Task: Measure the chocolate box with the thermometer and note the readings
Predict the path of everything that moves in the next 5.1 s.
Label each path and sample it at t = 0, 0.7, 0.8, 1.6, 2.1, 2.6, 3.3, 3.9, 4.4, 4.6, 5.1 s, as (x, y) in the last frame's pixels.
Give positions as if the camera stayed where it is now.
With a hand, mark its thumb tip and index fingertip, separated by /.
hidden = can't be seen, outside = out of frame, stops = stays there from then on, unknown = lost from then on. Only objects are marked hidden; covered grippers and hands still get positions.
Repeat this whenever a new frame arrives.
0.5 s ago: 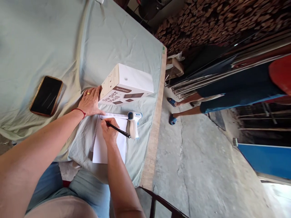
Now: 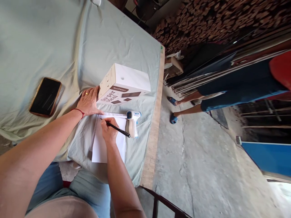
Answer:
black pen: (116, 128) (114, 127) (115, 127) (117, 128) (115, 128) (115, 128) (105, 126) stops
white and blue infrared thermometer: (133, 122) (133, 122) (133, 122) (133, 122) (133, 122) (133, 122) (133, 122) (148, 101) (146, 91) (152, 87) (147, 95)
white Super Meal chocolate box: (123, 85) (123, 85) (123, 85) (123, 85) (123, 85) (123, 85) (122, 81) (120, 80) stops
left hand: (103, 114)/(99, 87) (102, 114)/(99, 87) (102, 113)/(99, 87) (102, 114)/(100, 86) (103, 113)/(100, 87) (103, 112)/(98, 86) (100, 94)/(97, 86) (98, 91)/(95, 85) stops
right hand: (104, 120)/(103, 122) (103, 120)/(103, 122) (103, 120)/(103, 122) (104, 120)/(104, 122) (104, 121)/(104, 123) (105, 120)/(105, 122) (120, 126)/(118, 118) (145, 107)/(132, 108) (140, 96)/(129, 102) (139, 94)/(130, 95) (135, 102)/(124, 102)

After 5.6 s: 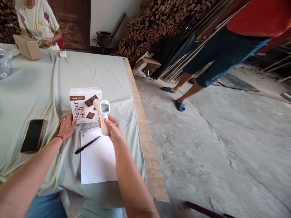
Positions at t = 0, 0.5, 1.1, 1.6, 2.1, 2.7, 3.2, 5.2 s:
black pen: (87, 145) (87, 145) (116, 144) (97, 147) (96, 146) (95, 146) (94, 146) (97, 148)
white and blue infrared thermometer: (103, 114) (115, 127) (108, 134) stops
white Super Meal chocolate box: (85, 105) (91, 109) (89, 112) stops
left hand: (76, 118)/(75, 113) (82, 123)/(78, 114) (87, 133)/(80, 114) stops
right hand: (105, 119)/(100, 120) (110, 134)/(111, 128) (98, 138)/(96, 137) (88, 143)/(89, 143) (87, 142)/(87, 142) (87, 142)/(87, 142) (88, 142)/(88, 142) (93, 138)/(93, 136)

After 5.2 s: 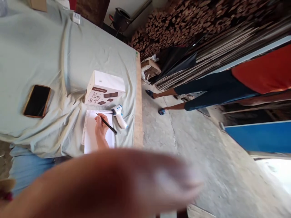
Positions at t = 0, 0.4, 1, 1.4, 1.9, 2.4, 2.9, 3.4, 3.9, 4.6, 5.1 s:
black pen: (107, 124) (105, 128) (94, 129) (93, 128) (93, 128) (93, 128) (93, 128) (93, 128) (92, 129) (105, 122) (102, 124)
white and blue infrared thermometer: (119, 116) (119, 116) (119, 116) (117, 112) (113, 107) (109, 107) (109, 108) (111, 110) (114, 117) stops
right hand: (99, 116)/(98, 115) (97, 117)/(96, 113) (102, 129)/(100, 124) (116, 118)/(120, 116) (110, 113)/(105, 115) (106, 112)/(102, 115) (107, 112)/(102, 115) (108, 115)/(105, 116) (105, 123)/(104, 120) (93, 119)/(92, 117) (91, 120)/(90, 121)

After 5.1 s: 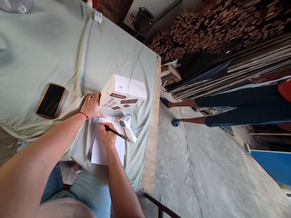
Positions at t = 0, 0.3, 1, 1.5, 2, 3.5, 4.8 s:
black pen: (114, 131) (113, 131) (114, 131) (114, 131) (114, 131) (102, 134) (102, 133)
white and blue infrared thermometer: (128, 127) (128, 127) (128, 127) (128, 127) (128, 127) (128, 127) (128, 102)
white Super Meal chocolate box: (122, 94) (122, 94) (122, 94) (122, 94) (122, 94) (120, 91) (117, 91)
right hand: (103, 125)/(101, 125) (103, 126)/(101, 125) (103, 126)/(102, 125) (103, 126)/(102, 125) (104, 126)/(102, 125) (113, 134)/(110, 125) (129, 104)/(118, 108)

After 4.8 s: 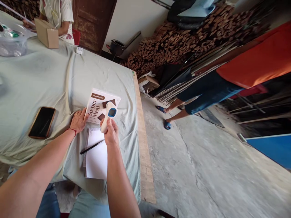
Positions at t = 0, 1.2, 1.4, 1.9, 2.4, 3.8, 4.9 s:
black pen: (92, 147) (92, 147) (92, 147) (92, 147) (92, 148) (101, 143) (102, 143)
white and blue infrared thermometer: (109, 116) (108, 121) (108, 121) (114, 130) (117, 141) stops
white Super Meal chocolate box: (102, 107) (102, 106) (102, 107) (106, 107) (108, 111) stops
left hand: (88, 114)/(86, 108) (89, 114)/(87, 109) (89, 114)/(87, 109) (90, 116)/(88, 109) (95, 130)/(90, 110) (95, 132)/(91, 111) (95, 132)/(91, 111)
right hand: (110, 118)/(104, 121) (110, 121)/(103, 125) (111, 122)/(103, 127) (112, 135)/(115, 133) (102, 143)/(99, 140) (94, 140)/(94, 140) (95, 140)/(94, 141)

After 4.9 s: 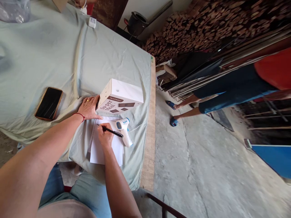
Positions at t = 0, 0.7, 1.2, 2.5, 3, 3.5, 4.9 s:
black pen: (111, 131) (110, 132) (110, 132) (110, 132) (112, 132) (111, 132) (97, 135)
left hand: (102, 119)/(99, 96) (102, 118)/(99, 96) (102, 117)/(99, 96) (102, 117)/(99, 95) (102, 118)/(99, 95) (102, 117)/(100, 95) (100, 103)/(97, 95)
right hand: (101, 127)/(100, 128) (100, 127)/(99, 128) (100, 127)/(100, 129) (100, 127)/(100, 129) (102, 127)/(101, 128) (101, 126)/(100, 129) (116, 132)/(117, 123)

